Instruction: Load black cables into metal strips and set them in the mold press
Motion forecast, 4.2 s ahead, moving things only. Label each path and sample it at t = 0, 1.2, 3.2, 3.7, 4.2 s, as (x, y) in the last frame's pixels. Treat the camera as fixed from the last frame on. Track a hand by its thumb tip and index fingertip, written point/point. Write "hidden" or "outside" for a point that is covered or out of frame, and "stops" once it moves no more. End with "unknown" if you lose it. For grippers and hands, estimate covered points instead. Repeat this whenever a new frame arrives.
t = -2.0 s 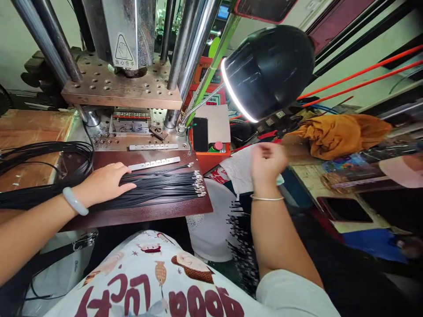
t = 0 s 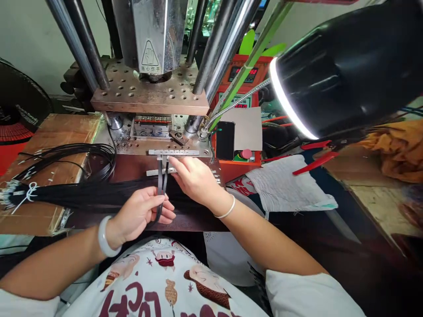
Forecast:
small bunch of black cables: (161, 187) (160, 189) (175, 190) (181, 187) (180, 186)
left hand: (167, 197)/(165, 201) (152, 171)/(155, 181) unknown
right hand: (177, 173)/(170, 164) (176, 166)/(172, 167) (218, 178)/(217, 182) (185, 169)/(181, 171) (214, 173)/(210, 170)

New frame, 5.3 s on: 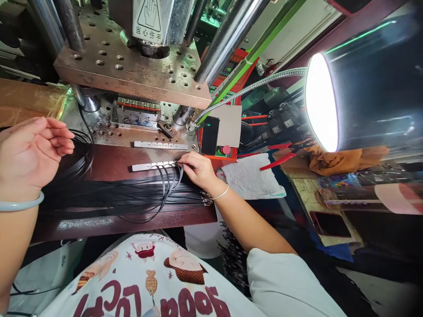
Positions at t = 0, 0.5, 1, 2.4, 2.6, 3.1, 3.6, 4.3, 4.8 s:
small bunch of black cables: (171, 181) (167, 182) (167, 182) (166, 184) (167, 185) (171, 201) (176, 212) (159, 185) (158, 186)
right hand: (181, 164)/(177, 167) (207, 168)/(204, 171) (221, 182)/(222, 185) (169, 195)/(169, 195) (175, 200)/(176, 203) (196, 301)/(181, 307) outside/(142, 311) (195, 168)/(195, 168) (179, 168)/(177, 164)

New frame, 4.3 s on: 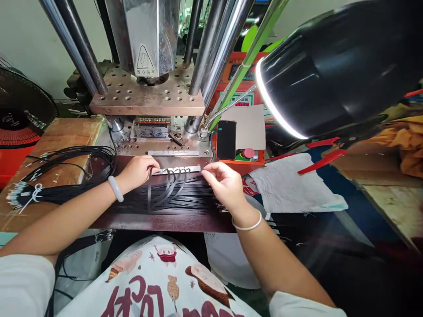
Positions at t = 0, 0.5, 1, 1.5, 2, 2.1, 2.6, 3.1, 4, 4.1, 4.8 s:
slotted metal strip: (176, 170) (173, 171) (156, 123) (154, 128) (154, 130) (154, 130) (151, 124) (151, 124) hidden hidden hidden
slotted metal strip: (173, 152) (173, 152) (173, 152) (173, 152) (173, 152) (173, 152) (173, 152) (173, 152) (173, 152) (173, 152) (182, 162)
small bunch of black cables: (169, 188) (170, 189) (156, 143) (151, 146) (151, 147) (151, 146) (147, 147) stops
left hand: (158, 167)/(158, 172) (159, 170)/(159, 174) (136, 125)/(141, 124) (137, 126)/(146, 122) (142, 131)/(147, 128) (140, 131)/(145, 129) (102, 245)/(110, 232) (113, 214)/(116, 212) (138, 209)/(158, 207) (153, 192)/(168, 190) (161, 179)/(159, 180)
right hand: (202, 171)/(204, 171) (191, 173)/(190, 169) (179, 125)/(174, 126) (171, 126)/(166, 121) (165, 137)/(162, 128) (164, 138)/(162, 127) (206, 234)/(204, 234) (200, 225)/(198, 224) (205, 185)/(199, 183) (201, 164)/(196, 160) (226, 173)/(228, 165)

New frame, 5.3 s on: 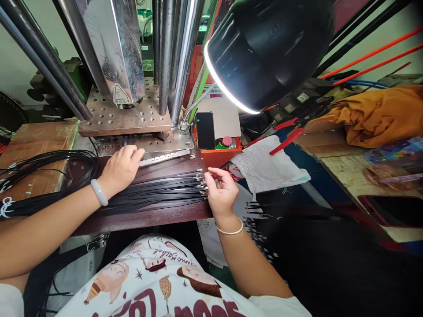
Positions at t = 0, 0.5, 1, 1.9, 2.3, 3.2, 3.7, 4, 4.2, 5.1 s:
slotted metal strip: (165, 157) (165, 157) (165, 157) (154, 163) (149, 166) (152, 178) hidden hidden hidden hidden
small bunch of black cables: (162, 179) (164, 179) (164, 166) (151, 169) (118, 156) (141, 180) (148, 195) (150, 194) (149, 190) (146, 193)
left hand: (140, 164)/(140, 162) (151, 177)/(146, 176) (161, 179)/(149, 181) (154, 167)/(161, 165) (145, 142)/(148, 144) (144, 169)/(149, 171) (145, 177)/(147, 182) (147, 177)/(148, 181) (144, 173)/(149, 175) (136, 172)/(143, 176)
right hand: (207, 175)/(207, 170) (207, 177)/(206, 174) (207, 178)/(206, 175) (163, 163)/(152, 158) (162, 167)/(160, 165) (159, 167)/(156, 169) (157, 177)/(154, 183) (158, 176)/(154, 181) (158, 170)/(157, 175) (155, 177)/(151, 179)

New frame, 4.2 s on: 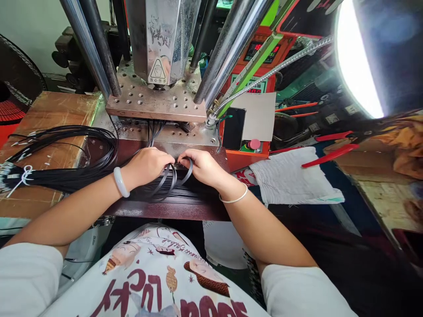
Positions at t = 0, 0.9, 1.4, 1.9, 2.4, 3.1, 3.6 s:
left hand: (166, 162)/(170, 165) (158, 159)/(164, 164) (161, 164)/(166, 165) (151, 156)/(158, 158) (152, 159)/(159, 162) (125, 154)/(146, 145) unknown
right hand: (181, 161)/(179, 165) (178, 168)/(171, 169) (184, 163)/(180, 167) (185, 165)/(180, 169) (210, 156)/(212, 158) (233, 176)/(227, 176) (224, 177)/(227, 176)

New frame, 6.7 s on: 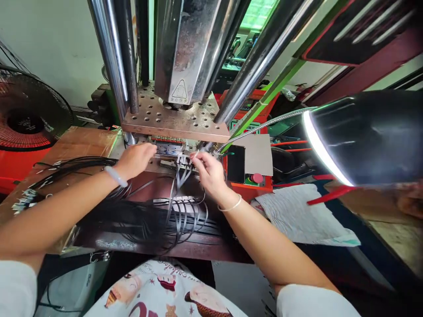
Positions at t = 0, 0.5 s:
slotted metal strip: (172, 159) (180, 171)
small bunch of black cables: (179, 180) (123, 158)
small pale plastic sprue: (194, 157) (375, 249)
left hand: (157, 153)/(158, 157) (147, 148)/(149, 159)
right hand: (191, 159)/(189, 163) (339, 247)/(301, 235)

